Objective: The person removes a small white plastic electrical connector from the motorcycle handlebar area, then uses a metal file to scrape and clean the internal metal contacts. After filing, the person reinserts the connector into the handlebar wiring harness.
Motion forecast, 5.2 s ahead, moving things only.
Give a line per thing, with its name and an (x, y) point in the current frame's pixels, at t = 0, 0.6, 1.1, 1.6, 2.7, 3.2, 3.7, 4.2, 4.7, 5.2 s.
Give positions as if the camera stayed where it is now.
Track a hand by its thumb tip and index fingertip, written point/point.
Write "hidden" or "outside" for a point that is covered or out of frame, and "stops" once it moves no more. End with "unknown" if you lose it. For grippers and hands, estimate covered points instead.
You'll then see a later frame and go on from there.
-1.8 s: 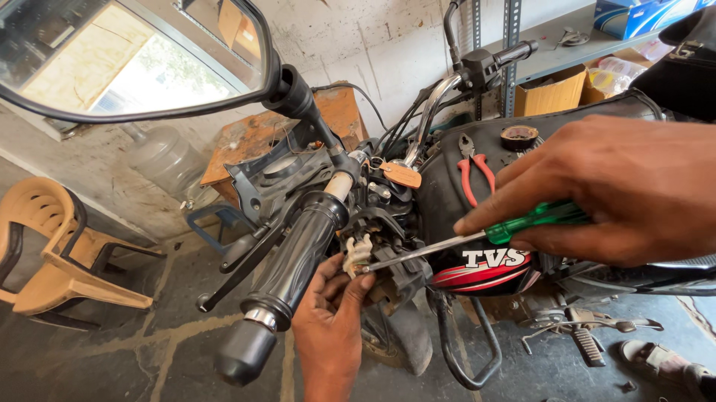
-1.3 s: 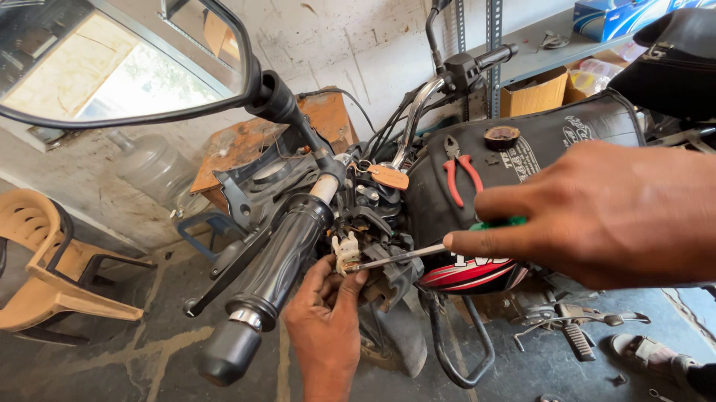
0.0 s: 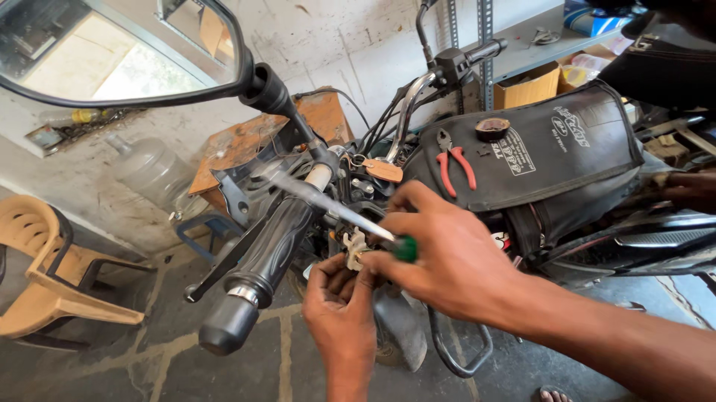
small white plastic connector: (356, 248) (362, 251) (348, 255) (356, 252) hidden hidden hidden (362, 258) (353, 267) (321, 301)
green-handled screwdriver: (392, 238) (400, 214) (407, 205) (432, 209) (383, 218) (399, 239) (417, 265) (443, 231) (553, 125) (543, 119)
black handlebar switch housing: hidden (391, 250) (390, 254) (402, 256) hidden hidden hidden (411, 265) (390, 291) (390, 291)
right hand: (375, 266)/(393, 245) (380, 238)/(386, 237) (380, 229)/(382, 234) (401, 228)/(404, 242) (458, 241)/(465, 240) (455, 260)/(466, 273) (396, 276)/(398, 275) (413, 242)/(413, 246) (550, 143)/(569, 138) (539, 234)/(521, 253)

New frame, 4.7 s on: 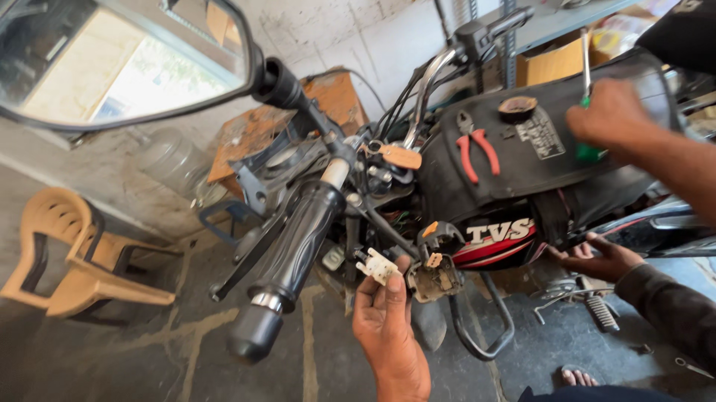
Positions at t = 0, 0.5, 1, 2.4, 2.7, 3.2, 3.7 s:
small white plastic connector: (377, 266) (346, 302) (316, 342) outside outside outside outside
green-handled screwdriver: (586, 98) (573, 88) (564, 90) hidden hidden hidden hidden
left hand: (395, 275)/(385, 267) (367, 310)/(351, 298) (336, 351)/(322, 335) outside outside outside outside
right hand: (583, 119)/(605, 111) (567, 213)/(547, 233) (561, 194)/(572, 161) (263, 396)/outside outside outside outside

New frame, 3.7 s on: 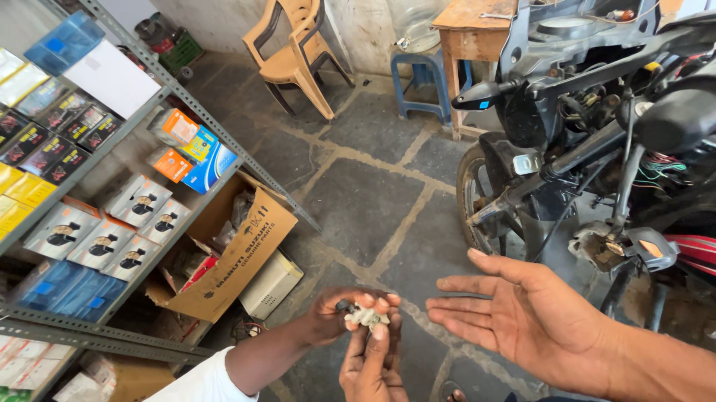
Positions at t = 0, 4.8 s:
small white plastic connector: (366, 317) outside
left hand: (380, 327)/(373, 309) outside

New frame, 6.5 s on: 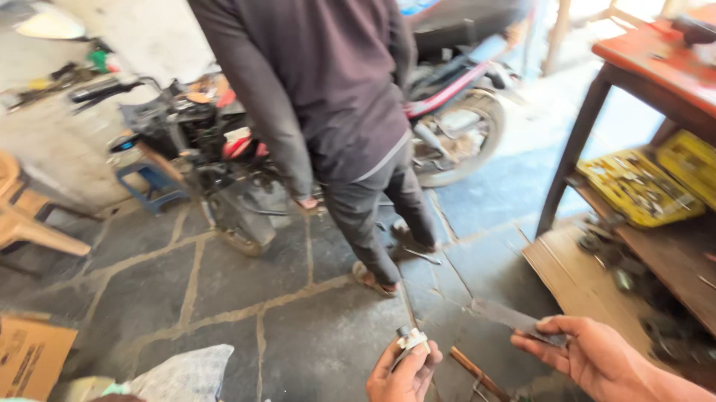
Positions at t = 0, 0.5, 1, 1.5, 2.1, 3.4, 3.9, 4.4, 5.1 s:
small white plastic connector: (411, 339) (280, 286) (221, 248) (123, 180) (46, 101) (77, 70) (81, 61) (81, 50) (86, 40)
flat dark metal file blade: (517, 322) (345, 241) (253, 207) (182, 156) (84, 75) (78, 36) (72, 23) (76, 23) (65, 14)
left hand: (421, 349)/(419, 336) (287, 292)/(286, 277) (226, 252)/(231, 245) (124, 181)/(132, 182) (45, 105)/(58, 101) (73, 73)/(81, 74) (79, 62)/(86, 64) (81, 54)/(87, 54) (87, 43)/(90, 43)
right hand: (547, 321)/(536, 329) (360, 240)/(357, 241) (260, 205)/(258, 208) (173, 151)/(180, 155) (72, 69)/(89, 76) (59, 53)/(70, 46) (60, 41)/(67, 28) (71, 41)/(75, 35) (69, 28)/(68, 21)

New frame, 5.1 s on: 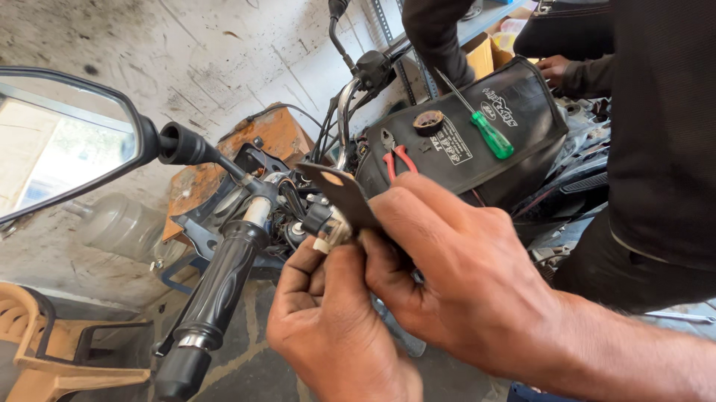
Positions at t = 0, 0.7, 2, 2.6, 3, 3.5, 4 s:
small white plastic connector: (331, 228) (337, 218) (326, 223) (321, 220) (328, 214) (334, 237) (349, 274)
flat dark metal file blade: (349, 201) (351, 186) (372, 136) (364, 129) (383, 113) (368, 165) (381, 211)
left hand: (344, 238)/(336, 230) (348, 226)/(334, 214) (345, 231)/(338, 218) (344, 228)/(340, 215) (348, 225)/(342, 211) (349, 248)/(344, 234) (365, 283)/(356, 275)
right hand: (360, 238)/(376, 224) (370, 228)/(388, 214) (373, 228)/(387, 208) (378, 228)/(396, 208) (380, 214)/(396, 197) (372, 238)/(389, 220) (386, 282)/(389, 272)

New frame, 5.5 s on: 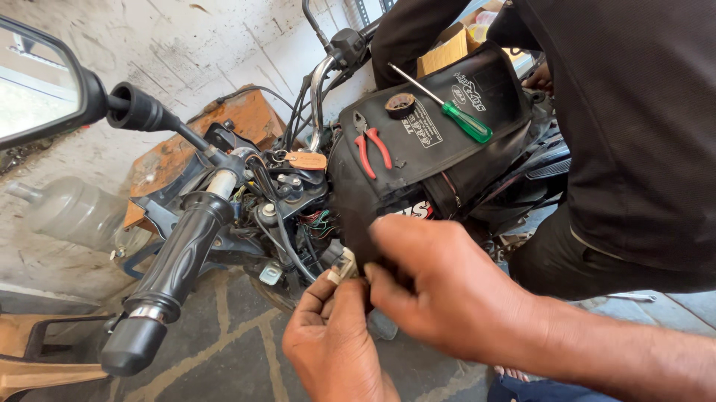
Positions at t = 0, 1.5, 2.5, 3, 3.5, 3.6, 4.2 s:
small white plastic connector: (341, 265) (338, 231) (333, 226) (329, 244) (347, 223) (348, 224) (338, 217)
flat dark metal file blade: (358, 218) (372, 197) (378, 168) (360, 210) (439, 120) (437, 116) (420, 127)
left hand: (354, 274)/(344, 265) (350, 242)/(334, 230) (345, 241)/(335, 226) (342, 252)/(340, 244) (356, 240)/(352, 227) (355, 239)/(358, 224) (342, 239)/(352, 205)
right hand: (371, 277)/(386, 268) (366, 238)/(356, 208) (369, 229)/(372, 218) (367, 255)/(377, 243) (396, 199)/(389, 182) (396, 195)/(384, 172) (379, 210)/(360, 184)

